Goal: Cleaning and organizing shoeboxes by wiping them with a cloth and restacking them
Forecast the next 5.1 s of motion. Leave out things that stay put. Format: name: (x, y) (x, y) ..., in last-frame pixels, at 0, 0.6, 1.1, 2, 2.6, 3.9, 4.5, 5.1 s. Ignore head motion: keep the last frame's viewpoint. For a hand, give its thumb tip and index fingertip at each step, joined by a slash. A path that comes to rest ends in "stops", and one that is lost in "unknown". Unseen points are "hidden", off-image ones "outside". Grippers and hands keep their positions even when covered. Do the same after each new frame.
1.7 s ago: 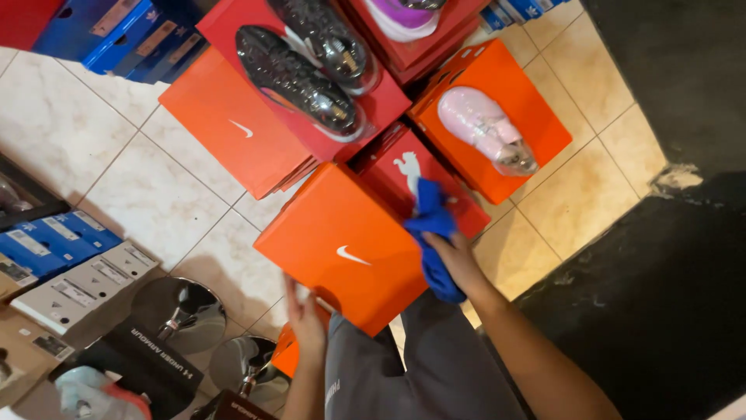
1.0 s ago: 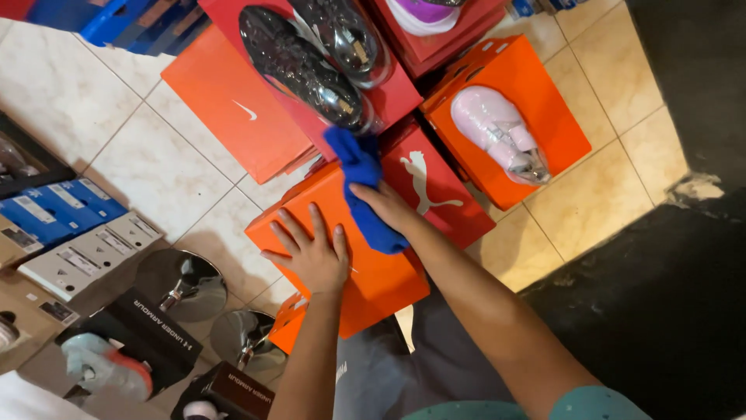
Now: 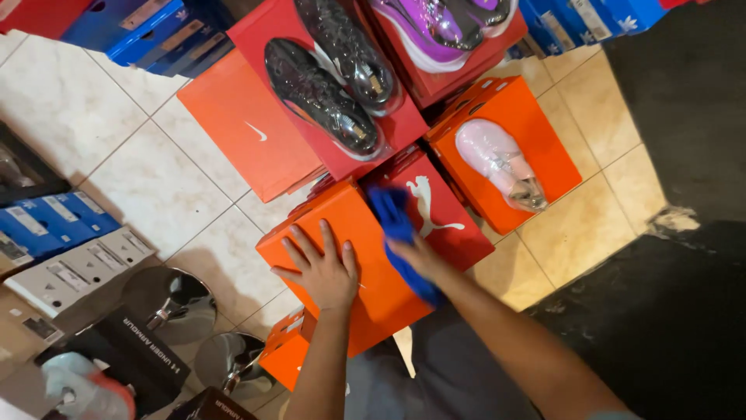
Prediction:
blue cleaning cloth: (402, 243) (450, 312) (404, 322) (370, 407) (293, 335) (333, 329) (409, 238) (429, 213)
orange Nike shoebox: (346, 268) (355, 266) (352, 273) (352, 278) (342, 285) (355, 269) (354, 291) (388, 270)
left hand: (349, 244)/(326, 222) (344, 246)/(319, 227) (357, 221)/(329, 187) (347, 233)/(325, 199) (294, 343)/(289, 333) (321, 322)/(341, 315) (441, 268)/(426, 241) (469, 231)/(446, 218)
right hand: (392, 245)/(389, 235) (460, 297)/(448, 293) (411, 307)/(411, 307) (375, 407)/(371, 383) (373, 288)/(369, 262) (363, 282)/(379, 221) (468, 346)/(483, 237) (513, 293)/(509, 206)

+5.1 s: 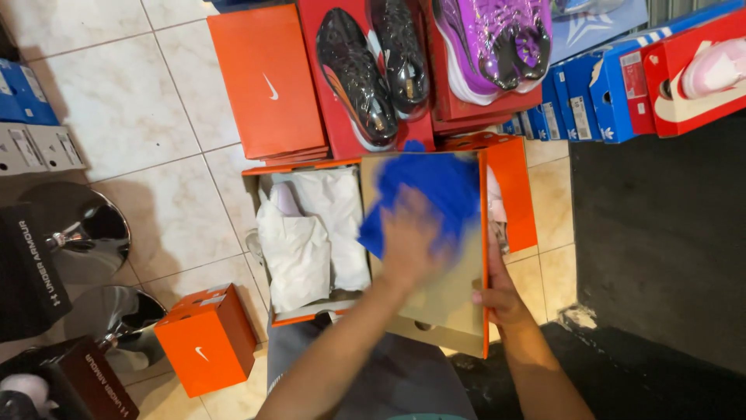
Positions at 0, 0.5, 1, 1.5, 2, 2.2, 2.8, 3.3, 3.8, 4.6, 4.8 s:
blue cleaning cloth: (422, 204) (435, 282) (439, 284) (434, 290) (451, 260) (416, 231) (338, 315) (224, 400) (319, 359) outside outside
orange Nike shoebox: (364, 245) (363, 241) (364, 238) (363, 240) (370, 237) (362, 239) (286, 273) (206, 275) (187, 301) outside outside
left hand: (452, 230)/(435, 214) (458, 323)/(446, 301) (443, 319)/(443, 305) (433, 318)/(447, 306) (454, 291)/(471, 275) (409, 259)/(427, 244) (325, 337)/(327, 305) (246, 368)/(249, 369) (295, 319)/(324, 319) outside outside
right hand: (473, 295)/(490, 223) (475, 292)/(485, 222) (477, 287)/(477, 220) (485, 285)/(478, 227) (500, 285)/(491, 233) (492, 290)/(485, 230) (414, 324)/(452, 249) (273, 296)/(274, 247) (268, 202)/(280, 155) (171, 388)/(157, 359) (186, 366)/(179, 341)

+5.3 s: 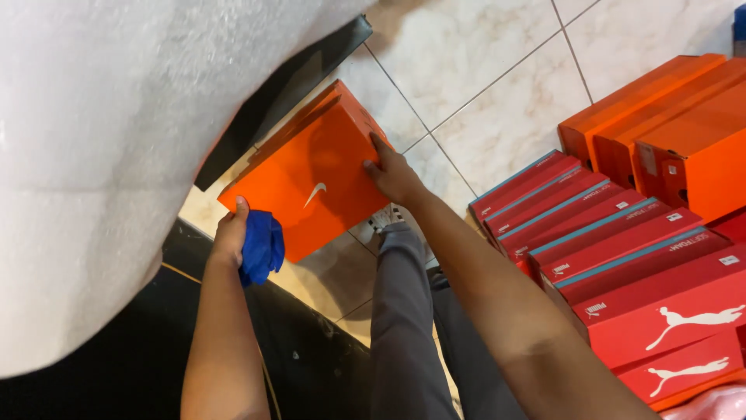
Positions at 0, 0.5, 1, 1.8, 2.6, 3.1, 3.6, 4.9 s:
blue cleaning cloth: (261, 245) (261, 242) (257, 240) (260, 249) (254, 263) (637, 366) outside outside
orange Nike shoebox: (309, 177) (313, 175) (310, 170) (306, 176) (318, 182) (341, 182) stops
orange Nike shoebox: (705, 157) (705, 157) (705, 157) (705, 157) (705, 157) (705, 157) (705, 157) outside
left hand: (241, 194)/(245, 211) (241, 192)/(244, 209) (240, 191)/(243, 208) (241, 201)/(244, 217) (233, 227)/(223, 228) (682, 397)/(666, 354) (715, 204)/(700, 191) outside
right hand: (366, 160)/(372, 133) (372, 193)/(352, 165) (399, 211)/(387, 167) (366, 177)/(379, 144) (388, 196)/(408, 159) (606, 374)/(605, 324) outside outside

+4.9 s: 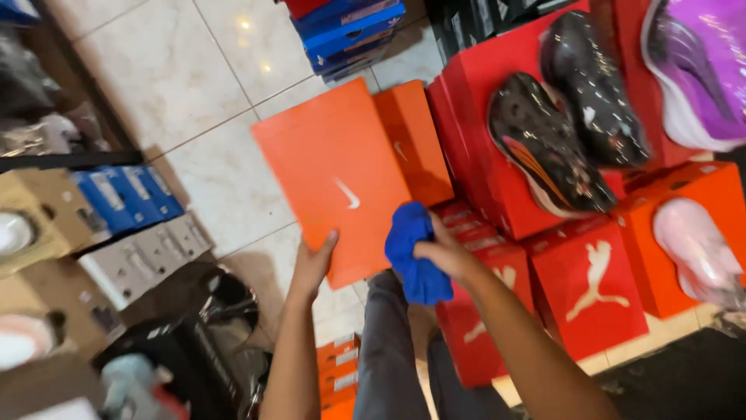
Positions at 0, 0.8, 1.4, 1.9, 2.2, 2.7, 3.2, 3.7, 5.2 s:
blue cleaning cloth: (416, 253) outside (532, 377) (526, 278) (483, 290) (485, 290) (519, 338) (556, 357) outside
orange Nike shoebox: (338, 184) (501, 331) (503, 318) (509, 345) (506, 344) (507, 342) (504, 339) (497, 323) (503, 317)
left hand: (342, 223)/(325, 213) outside/(474, 368) (474, 344)/(453, 311) (473, 344)/(450, 313) (466, 345)/(442, 316) (465, 349)/(445, 321) (464, 352)/(449, 321) (469, 341)/(452, 315) (486, 353)/(468, 318)
right hand: (409, 256)/(416, 211) outside/(617, 403) (495, 407)/(491, 372) (491, 288)/(494, 253) (449, 277)/(443, 259) (460, 289)/(445, 269) (487, 357)/(481, 319) (521, 375)/(521, 344) outside/(504, 407)

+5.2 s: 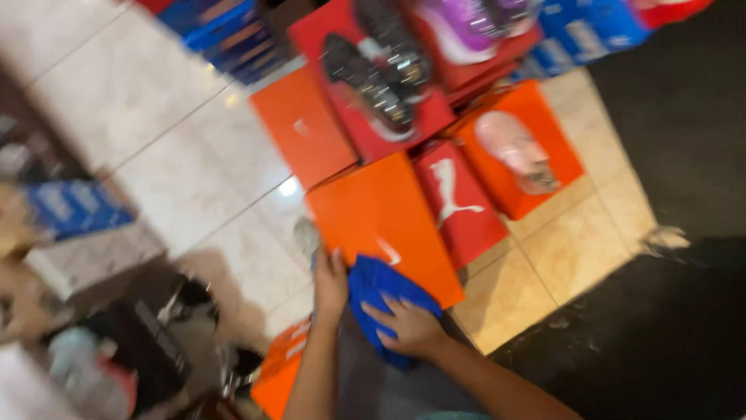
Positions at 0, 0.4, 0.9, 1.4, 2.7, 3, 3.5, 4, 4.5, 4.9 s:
blue cleaning cloth: (389, 306) (437, 236) (418, 187) (420, 196) (447, 274) (386, 219) (396, 260) (348, 241) (353, 260) (356, 270)
left hand: (337, 248)/(326, 227) (339, 236)/(323, 222) (347, 226)/(325, 224) (347, 226)/(325, 226) (353, 217)/(325, 207) (352, 228)/(326, 211) (394, 296)/(411, 274) (362, 265)/(334, 242) (353, 262)/(338, 252) (360, 272)/(346, 259)
right hand: (383, 324)/(367, 295) (436, 220)/(442, 197) (417, 176)/(419, 158) (415, 181)/(419, 170) (434, 279)/(455, 258) (349, 235)/(362, 204) (444, 251)/(455, 239) (400, 258)/(425, 225) (412, 247)/(418, 201) (396, 240)/(419, 198)

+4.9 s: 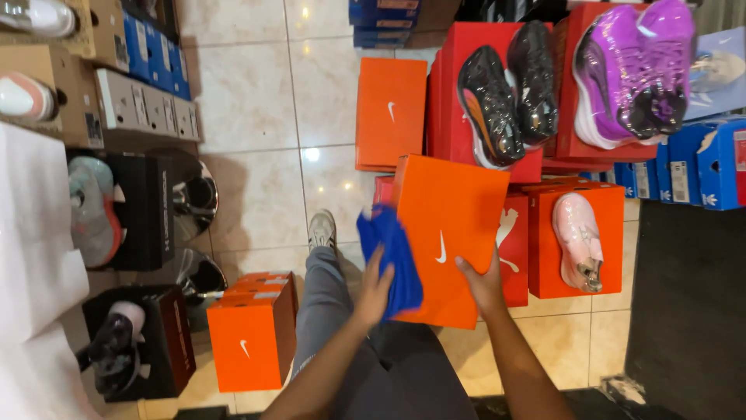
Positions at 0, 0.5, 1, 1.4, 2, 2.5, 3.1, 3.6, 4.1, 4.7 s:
blue cleaning cloth: (389, 261) (404, 158) (457, 175) (379, 188) (380, 227) (432, 216) (447, 191) (422, 248) (476, 323) (478, 310)
orange Nike shoebox: (445, 241) (438, 246) (442, 246) (440, 236) (435, 239) (440, 235) (440, 235) (453, 228) (461, 241) (457, 233)
left hand: (393, 266)/(383, 247) (404, 164)/(394, 141) (487, 169)/(482, 168) (378, 198)/(384, 206) (387, 214)/(376, 204) (404, 223)/(397, 196) (392, 150)/(392, 133) (442, 188)/(459, 174) (449, 196)/(466, 179) (451, 194)/(468, 178)
right hand: (449, 257)/(485, 233) (450, 259)/(478, 226) (452, 256)/(486, 228) (451, 246)/(484, 222) (454, 255)/(479, 221) (444, 272)/(482, 243) (414, 216)/(442, 196) (387, 268)/(407, 244) (475, 311)/(472, 307) (426, 309)/(458, 313)

